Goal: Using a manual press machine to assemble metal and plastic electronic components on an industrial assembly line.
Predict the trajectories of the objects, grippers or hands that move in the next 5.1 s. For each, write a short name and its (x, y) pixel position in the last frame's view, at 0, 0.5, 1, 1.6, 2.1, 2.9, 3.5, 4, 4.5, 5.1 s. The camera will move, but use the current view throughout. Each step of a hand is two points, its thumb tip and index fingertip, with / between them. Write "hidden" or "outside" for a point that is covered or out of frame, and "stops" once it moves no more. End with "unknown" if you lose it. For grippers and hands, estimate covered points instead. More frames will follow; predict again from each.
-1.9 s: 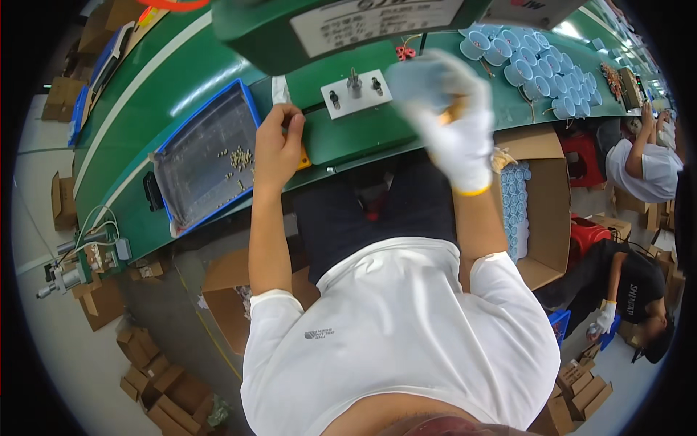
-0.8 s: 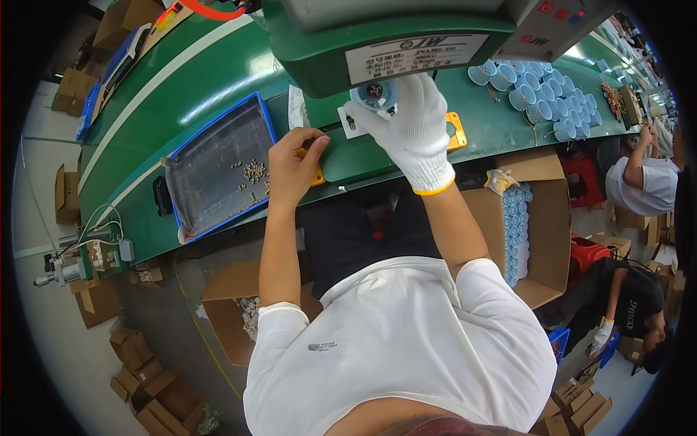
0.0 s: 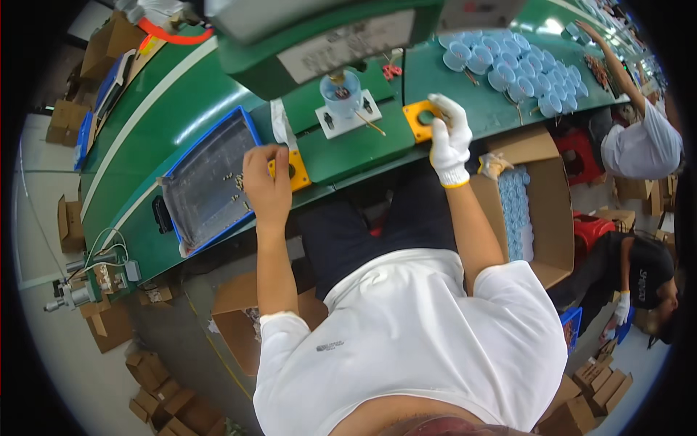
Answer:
left hand: (284, 149)/(280, 152) (294, 138)/(289, 138) (299, 144)/(295, 141) (342, 90)/(328, 85) (339, 94)/(323, 86) (298, 169)/(288, 174) (225, 180)/(224, 179) (216, 171)/(216, 173) (265, 144)/(265, 141) (278, 141)/(281, 132)
right hand: (434, 120)/(437, 100) (426, 119)/(430, 103) (426, 119)/(429, 103) (424, 118)/(428, 103) (425, 119)/(428, 104) (419, 123)/(425, 114) (425, 127)/(427, 111) (425, 130)/(427, 112) (420, 131)/(423, 114) (362, 93)/(370, 71)

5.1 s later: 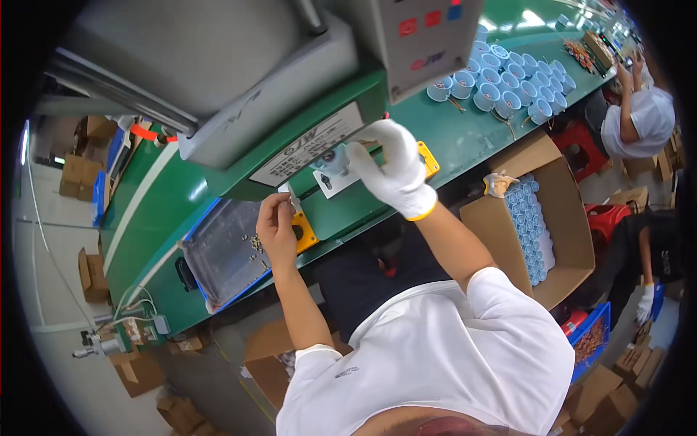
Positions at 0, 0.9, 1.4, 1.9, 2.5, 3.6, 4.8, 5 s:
light blue plastic cup housing: (439, 88) (433, 92) (431, 93) (332, 158) stops
left hand: (284, 203)/(286, 194) (298, 197)/(303, 195) (297, 198)/(298, 192) (305, 199)/(302, 190) (300, 235)/(298, 233) (294, 200)/(293, 204) (327, 152)/(314, 145) (332, 154)/(317, 147)
right hand: (348, 156)/(351, 133) (378, 76)/(382, 65) (432, 108)/(440, 97) (320, 173)/(330, 133) (410, 162)/(412, 155) (419, 156)/(418, 142) (419, 153)/(415, 146) (417, 156)/(415, 148)

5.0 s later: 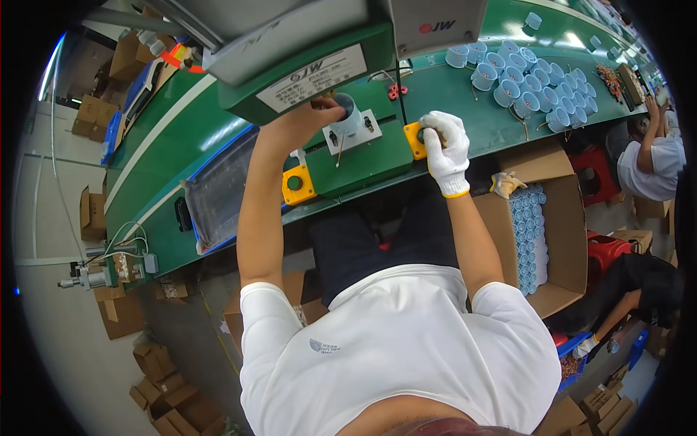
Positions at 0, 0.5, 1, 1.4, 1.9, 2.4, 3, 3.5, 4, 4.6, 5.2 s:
bunch of light blue cup housings: hidden hidden hidden hidden hidden hidden (486, 72) (493, 85) (474, 73) (436, 90) (447, 96)
left hand: (344, 112)/(331, 104) (300, 178)/(296, 171) (249, 184)/(245, 178) (243, 183)/(243, 181) (304, 146)/(303, 150) (312, 149)/(307, 155) (297, 152)/(297, 161) (302, 150)/(298, 158) stops
right hand: (427, 131)/(426, 123) (425, 137)/(424, 131) (435, 137)/(429, 123) (433, 135)/(428, 123) (433, 139)/(430, 128) (336, 125)/(349, 96) (407, 35)/(410, 34) (467, 49)/(473, 46) (460, 49)/(471, 53) (444, 69)/(446, 62) (464, 85)/(468, 73)

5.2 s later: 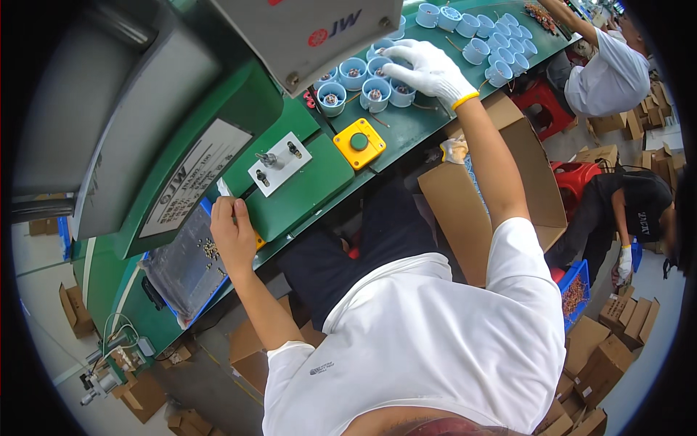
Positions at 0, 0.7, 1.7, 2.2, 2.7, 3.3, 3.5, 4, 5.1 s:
light blue plastic cup housing: (427, 15) (427, 15) (427, 15) (427, 15) (420, 18) (397, 52) stops
bunch of light blue cup housings: (372, 83) (379, 89) (365, 91) stops
right hand: (388, 68)/(389, 52) (405, 30)/(388, 29) (399, 82)/(415, 62) (421, 44)/(430, 29) (415, 17)/(429, 5) (424, 13)/(430, 2) (412, 22)/(417, 8) (429, 6)/(434, 7) (378, 2)/(368, 16)

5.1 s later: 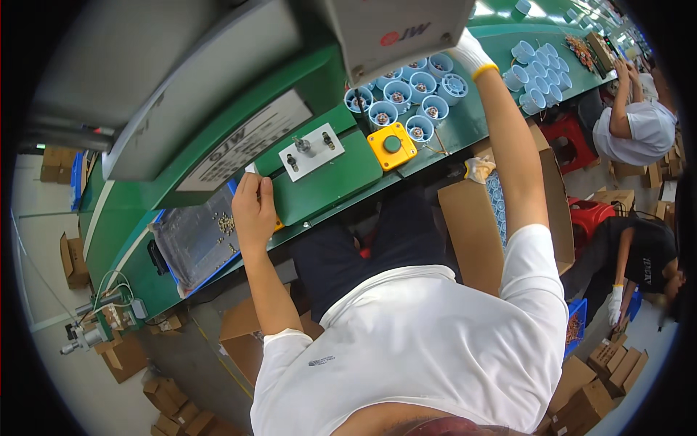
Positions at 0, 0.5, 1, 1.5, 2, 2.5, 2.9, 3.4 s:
right hand: (427, 12)/(415, 24) (362, 52)/(368, 43) (490, 52)/(500, 38) (489, 86)/(490, 81) (490, 79)/(493, 70) (470, 92)/(479, 66) (473, 91)/(477, 93) (462, 89)/(465, 87)

